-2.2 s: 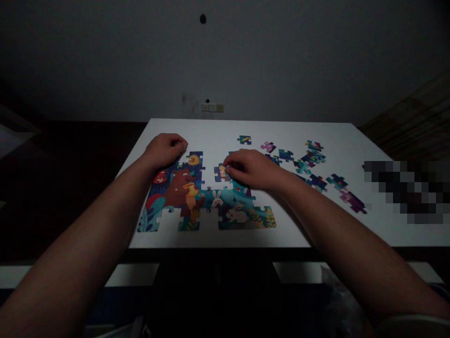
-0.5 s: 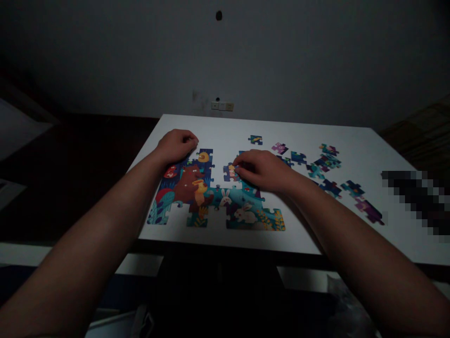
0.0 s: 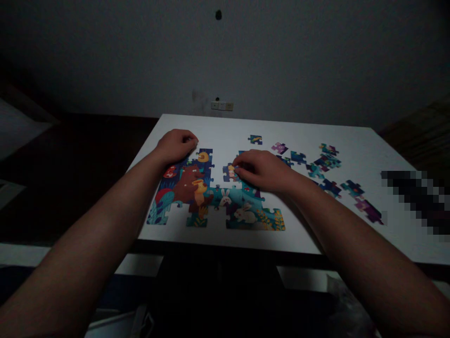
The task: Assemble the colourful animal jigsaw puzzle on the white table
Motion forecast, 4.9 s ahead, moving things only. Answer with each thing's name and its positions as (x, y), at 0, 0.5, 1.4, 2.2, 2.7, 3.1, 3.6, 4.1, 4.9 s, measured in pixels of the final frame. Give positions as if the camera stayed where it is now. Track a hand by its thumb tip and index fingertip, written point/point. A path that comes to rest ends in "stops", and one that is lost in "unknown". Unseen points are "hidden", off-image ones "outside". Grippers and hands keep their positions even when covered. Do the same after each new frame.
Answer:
dark blue jigsaw piece with orange animal print: (231, 173) (229, 175) (229, 174) (229, 174) (229, 174) (230, 174) (230, 171) (243, 159) (262, 160)
right hand: (236, 171)/(231, 169) (235, 172)/(230, 171) (235, 172)/(230, 171) (236, 172)/(231, 171) (236, 172)/(231, 172) (236, 171)/(232, 171) (237, 169)/(232, 170) (246, 157)/(234, 154) (262, 148)/(257, 152)

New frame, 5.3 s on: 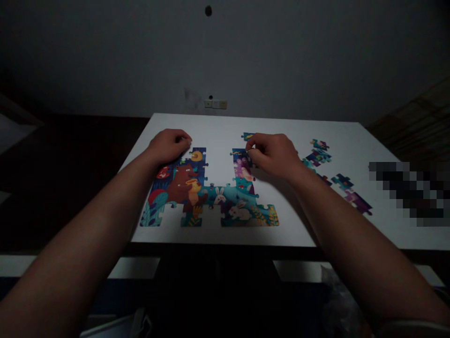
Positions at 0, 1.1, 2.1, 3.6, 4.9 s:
dark blue jigsaw piece with orange animal print: (250, 159) (243, 162) (241, 163) (235, 167) (236, 166)
right hand: (251, 151)/(245, 150) (247, 157)/(241, 158) (244, 159)/(238, 160) (239, 166)/(233, 167) (239, 165)/(233, 166)

